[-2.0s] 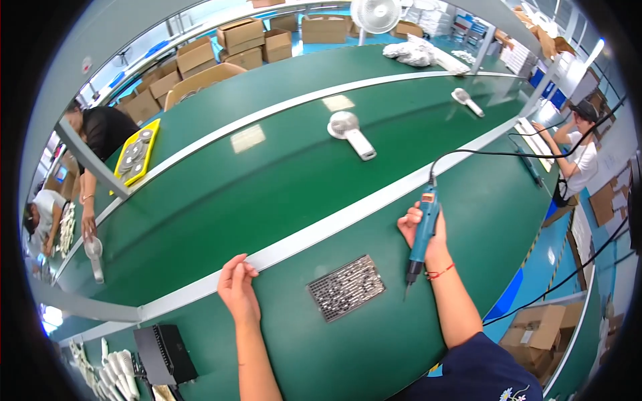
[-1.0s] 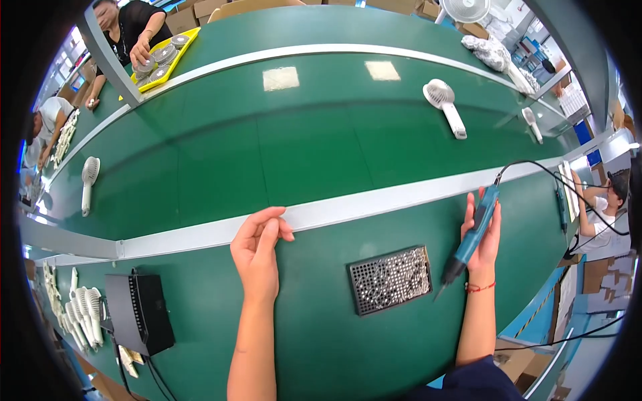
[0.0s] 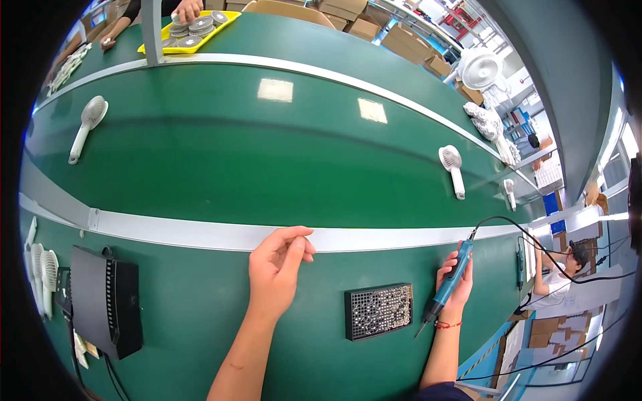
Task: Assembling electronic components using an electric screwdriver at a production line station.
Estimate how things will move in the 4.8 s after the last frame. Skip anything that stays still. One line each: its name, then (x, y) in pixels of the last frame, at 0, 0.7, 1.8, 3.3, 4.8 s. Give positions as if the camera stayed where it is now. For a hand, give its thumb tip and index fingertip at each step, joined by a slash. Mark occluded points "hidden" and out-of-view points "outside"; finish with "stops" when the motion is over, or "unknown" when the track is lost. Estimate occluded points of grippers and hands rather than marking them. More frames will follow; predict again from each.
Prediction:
teal electric screwdriver: (450, 280) (452, 270) (441, 273) (473, 304) (480, 357)
white handheld fan: (87, 126) (87, 126) (111, 128) (303, 361) (307, 362)
left hand: (302, 240)/(311, 233) (307, 231)/(315, 223) (125, 134)/(134, 111) (334, 356)/(336, 342) (340, 354)/(344, 349)
right hand: (471, 259)/(463, 242) (473, 256)/(467, 244) (463, 251)/(455, 243) (512, 314)/(489, 270) (508, 377)/(475, 335)

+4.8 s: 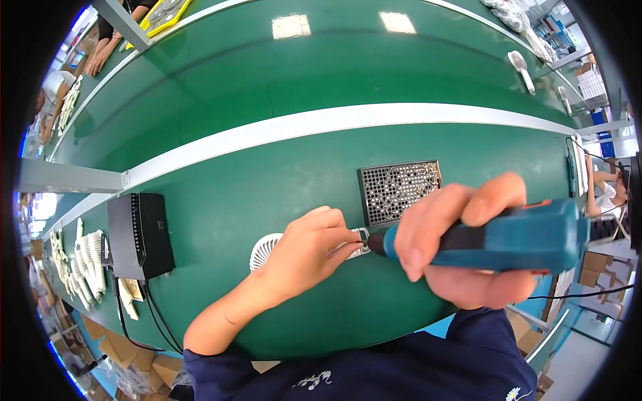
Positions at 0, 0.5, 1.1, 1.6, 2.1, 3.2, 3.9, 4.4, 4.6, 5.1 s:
teal electric screwdriver: (492, 239) (476, 252) (474, 248) (470, 188) (491, 236) (475, 283) (463, 272) (461, 282) (454, 301) (433, 326)
white handheld fan: (301, 251) (298, 256) (286, 260) (287, 257) (275, 258) (303, 250) (295, 256) (295, 257) (291, 257) (274, 269)
left hand: (352, 248)/(354, 240) (353, 254)/(353, 239) (352, 251)/(350, 236) (354, 248)/(352, 232) (353, 233)/(345, 222) (354, 258)/(358, 244) (352, 269)/(355, 260) (354, 266)/(356, 260) (355, 265)/(357, 258) (354, 263)/(359, 251)
right hand: (540, 291)/(480, 197) (492, 328)/(449, 217) (493, 299)/(433, 212) (509, 217)/(470, 136) (564, 288)/(531, 199) (490, 357)/(454, 244) (440, 342)/(402, 257) (428, 370)/(401, 257) (407, 374)/(394, 270) (407, 388)/(383, 297)

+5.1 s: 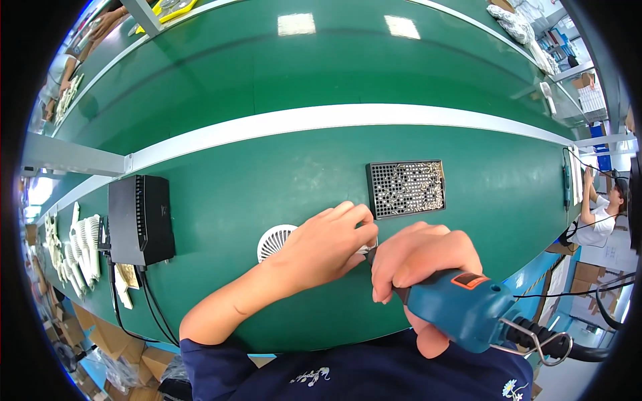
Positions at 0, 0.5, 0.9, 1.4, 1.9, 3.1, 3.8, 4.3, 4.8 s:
teal electric screwdriver: (451, 303) (531, 226) (562, 244) (580, 272) hidden (498, 164) (468, 160) stops
white handheld fan: (309, 244) (321, 245) (389, 116) (405, 24) stops
left hand: (359, 255)/(366, 243) (352, 257)/(364, 239) (323, 166)/(345, 145) (286, 100)/(294, 81) (293, 124)/(291, 120) (312, 134)/(307, 123) (314, 141)/(312, 125) stops
right hand: (426, 368)/(406, 275) (586, 271)/(557, 182) (589, 288)/(556, 201) (596, 303)/(578, 231) (564, 380)/(542, 376) (523, 135)/(502, 125) (487, 139)/(470, 128) (487, 141)/(471, 128) unknown

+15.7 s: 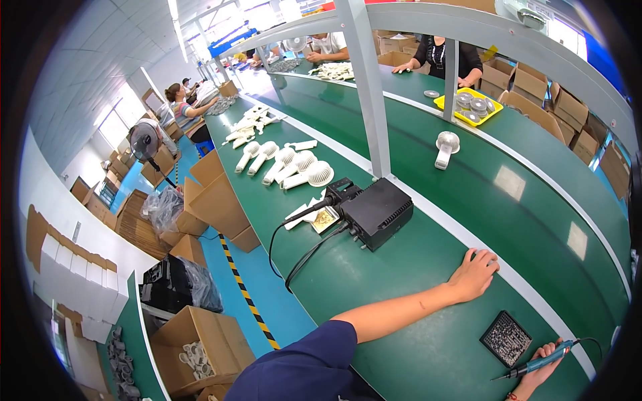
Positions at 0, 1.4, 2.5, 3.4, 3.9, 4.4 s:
teal electric screwdriver: (542, 360) (538, 361) (537, 355) (569, 339) stops
white handheld fan: (445, 148) (467, 159) (479, 314) (469, 315) (474, 313) (479, 311)
left hand: (490, 279)/(497, 269) (464, 175)/(468, 168) (450, 318)/(471, 303) (462, 344)/(479, 330) unknown
right hand: (562, 351)/(560, 338) (560, 353)/(558, 338) (559, 354)/(554, 336) (588, 354)/(592, 315) (590, 345)/(588, 312) (589, 351)/(589, 315)

